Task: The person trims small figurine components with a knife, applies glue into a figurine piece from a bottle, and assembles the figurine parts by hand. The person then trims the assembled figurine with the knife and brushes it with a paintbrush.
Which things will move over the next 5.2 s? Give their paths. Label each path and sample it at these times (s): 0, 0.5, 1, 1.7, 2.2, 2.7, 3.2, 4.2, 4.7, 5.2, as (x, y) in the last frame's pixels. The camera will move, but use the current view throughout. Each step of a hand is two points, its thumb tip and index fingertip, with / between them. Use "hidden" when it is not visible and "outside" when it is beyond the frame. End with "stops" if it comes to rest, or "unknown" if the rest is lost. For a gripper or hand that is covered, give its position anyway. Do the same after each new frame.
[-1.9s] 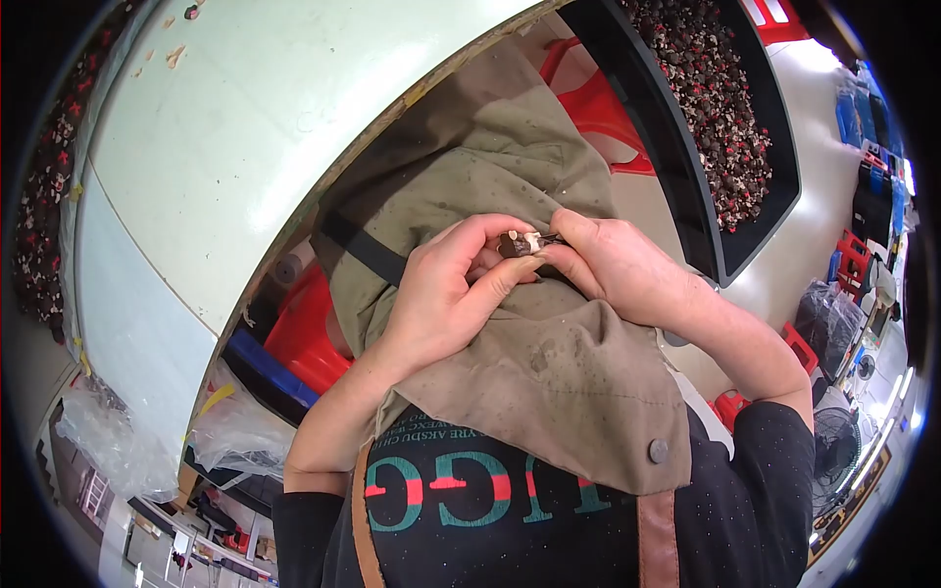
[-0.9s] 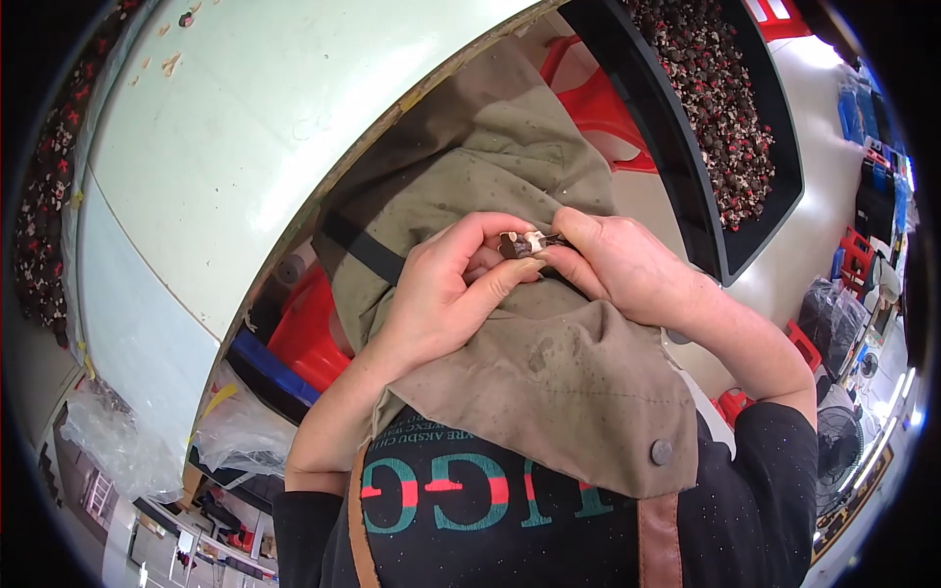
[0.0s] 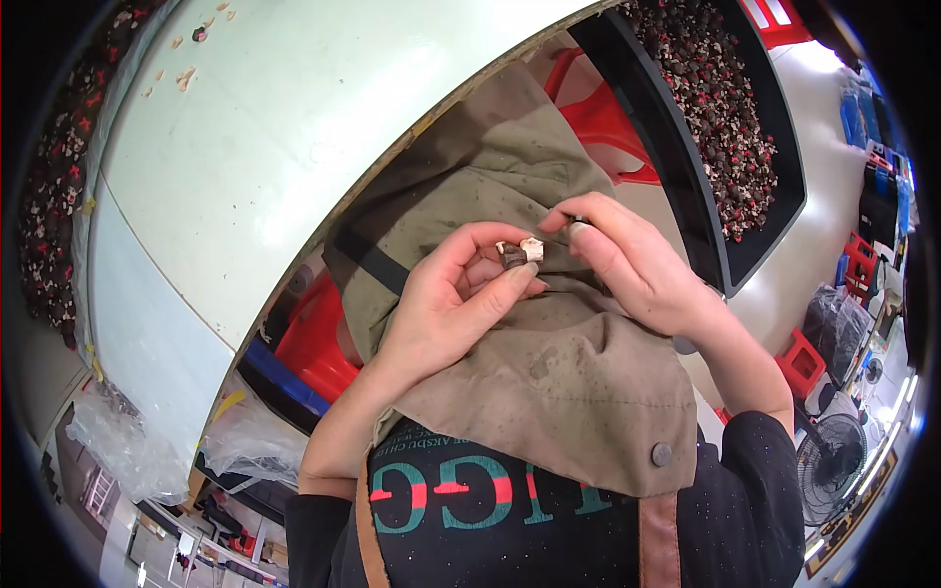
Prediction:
small dark-handled trimming knife: (578, 223) (567, 251) (562, 248) (588, 216) (579, 252) (576, 256) (575, 257) (568, 261) stops
right hand: (574, 238)/(560, 224) (571, 264)/(549, 231) (566, 258)/(546, 233) (580, 234)/(574, 230) (544, 280)/(576, 261) (545, 280)/(571, 261) (541, 288)/(571, 265) (532, 284)/(573, 270) (531, 280)/(568, 267) (528, 279)/(567, 275)

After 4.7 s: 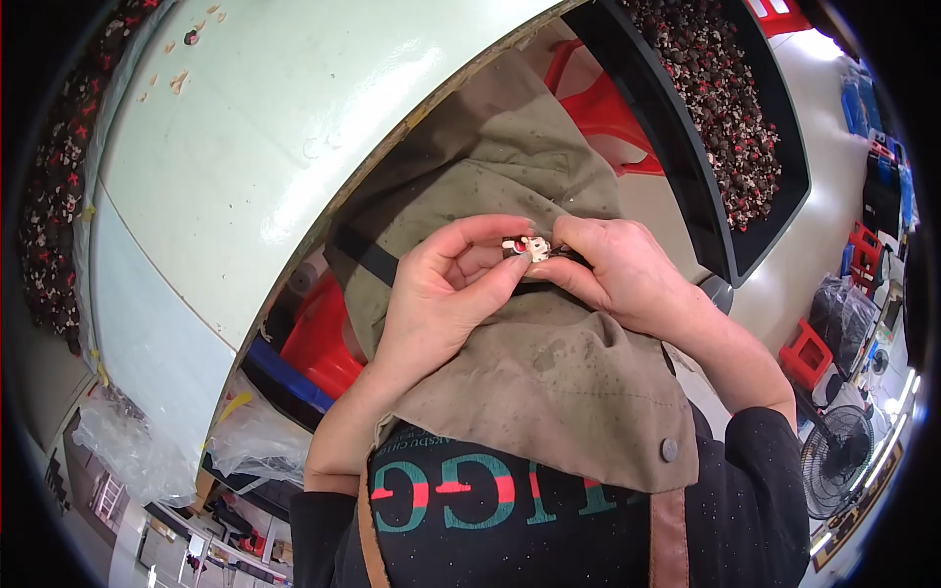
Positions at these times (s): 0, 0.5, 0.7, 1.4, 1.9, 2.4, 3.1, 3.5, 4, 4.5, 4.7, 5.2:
small dark-handled trimming knife: (570, 253) (567, 251) (566, 234) (568, 247) (565, 250) (565, 252) (565, 253) (568, 256) (566, 250) (567, 245) stops
right hand: (534, 272)/(571, 258) (530, 271)/(570, 266) (554, 239)/(575, 249) (544, 264)/(565, 253) (541, 264)/(565, 254) (542, 268)/(563, 254) (543, 272)/(571, 251) (541, 281)/(573, 254) (540, 270)/(570, 254) unknown

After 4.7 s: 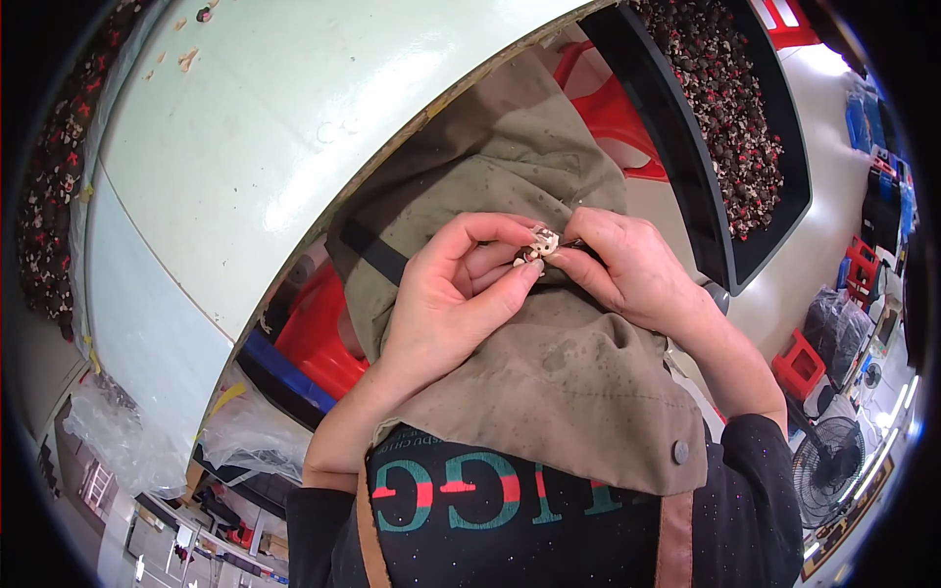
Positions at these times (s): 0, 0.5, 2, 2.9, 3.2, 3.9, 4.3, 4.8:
small dark-handled trimming knife: (576, 244) (577, 243) (568, 242) (558, 232) (586, 207) (578, 240) (566, 253) (565, 253)
left hand: (526, 271)/(528, 235) (529, 274)/(529, 241) (525, 263)/(507, 198) (529, 265)/(510, 199) (526, 262)/(507, 203) (525, 268)/(516, 215) (525, 268)/(511, 210) (527, 269)/(513, 218)
right hand: (559, 255)/(578, 249) (560, 255)/(578, 249) (562, 253)/(546, 209) (565, 242)/(549, 210) (586, 223)/(570, 195) (579, 250)/(553, 216) (572, 261)/(542, 222) (566, 262)/(541, 227)

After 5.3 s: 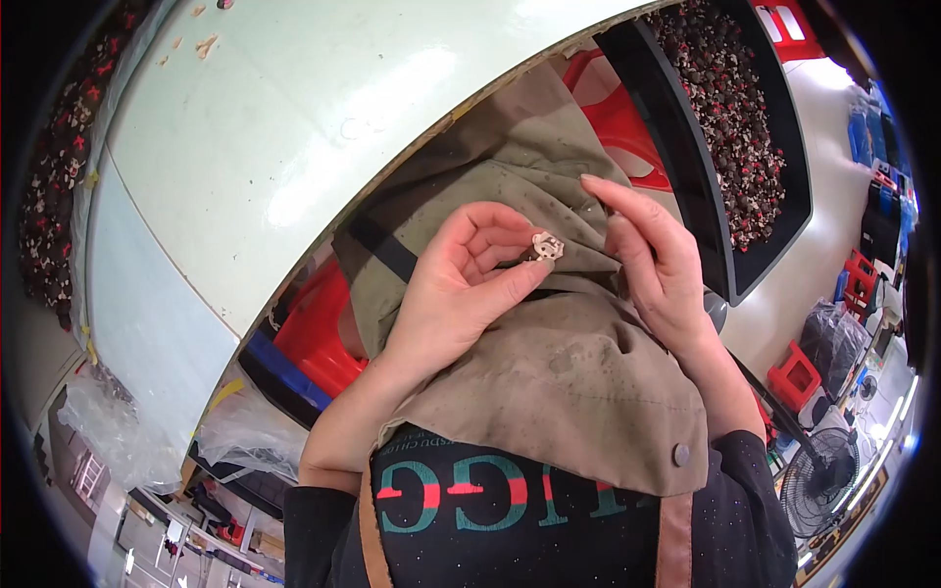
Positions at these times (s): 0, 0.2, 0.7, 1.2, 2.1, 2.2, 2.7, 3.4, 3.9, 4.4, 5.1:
small dark-handled trimming knife: (610, 213) (585, 243) (568, 242) (574, 252) (605, 237) (603, 239) (591, 252) (587, 259) (586, 250) (586, 239) (589, 251)
left hand: (537, 273)/(524, 223) (536, 264)/(522, 218) (538, 266)/(527, 220) (535, 259)/(522, 218) (540, 269)/(539, 224) (542, 270)/(543, 223) (549, 272)/(553, 225) (548, 271)/(552, 227) stops
right hand: (608, 224)/(589, 185) (587, 256)/(562, 213) (575, 255)/(555, 221) (574, 265)/(551, 228) (606, 247)/(596, 238) (603, 252)/(595, 239) (596, 261)/(588, 228) (598, 264)/(577, 225) (589, 263)/(572, 226) (600, 246)/(579, 216) (592, 261)/(567, 219)

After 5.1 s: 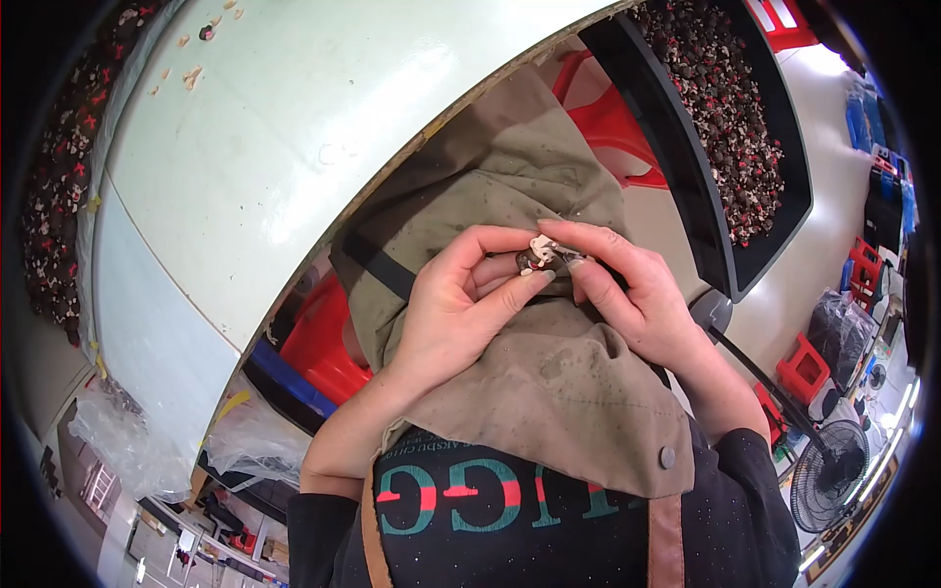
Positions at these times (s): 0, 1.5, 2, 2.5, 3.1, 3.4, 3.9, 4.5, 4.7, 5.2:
small dark-handled trimming knife: (573, 257) (577, 258) (610, 219) (578, 259) (567, 255) (606, 203) (582, 257) (581, 259) (573, 257) (603, 236)
right hand: (576, 267)/(550, 227) (584, 270)/(555, 237) (603, 238)/(580, 200) (583, 269)/(554, 232) (582, 267)/(560, 235) (610, 217)/(592, 187) (590, 263)/(558, 229) (588, 271)/(553, 238) (580, 267)/(554, 236) (602, 244)/(574, 206)

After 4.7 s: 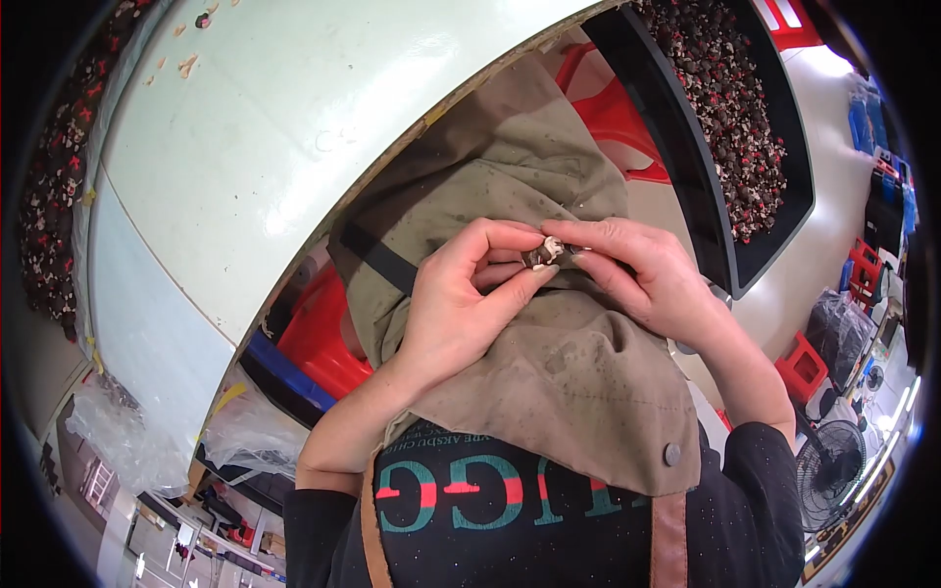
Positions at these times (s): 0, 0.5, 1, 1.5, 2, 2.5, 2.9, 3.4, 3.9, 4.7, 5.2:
small brown, cream and red figurine: (544, 253) (545, 247) (542, 244) (543, 244) (541, 245) (540, 232) (547, 239) (549, 246) stops
small dark-handled trimming knife: (576, 250) (607, 229) (578, 241) (575, 243) (630, 175) (660, 169) (606, 177) (594, 247) (593, 253) (590, 261) (588, 258)
left hand: (542, 272)/(535, 241) (542, 266)/(536, 232) (538, 265)/(533, 231) (540, 266)/(534, 230) (534, 268)/(528, 234) (530, 252)/(532, 220) (539, 259)/(538, 226) (532, 254)/(543, 232) (535, 260)/(547, 240) stops
right hand: (583, 260)/(557, 228) (606, 237)/(578, 197) (588, 252)/(556, 211) (580, 253)/(558, 216) (633, 182)/(610, 154) (619, 185)/(614, 159) (612, 188)/(599, 182) (568, 269)/(591, 250) (563, 277)/(582, 260) (556, 283)/(569, 270) (553, 283)/(583, 264)

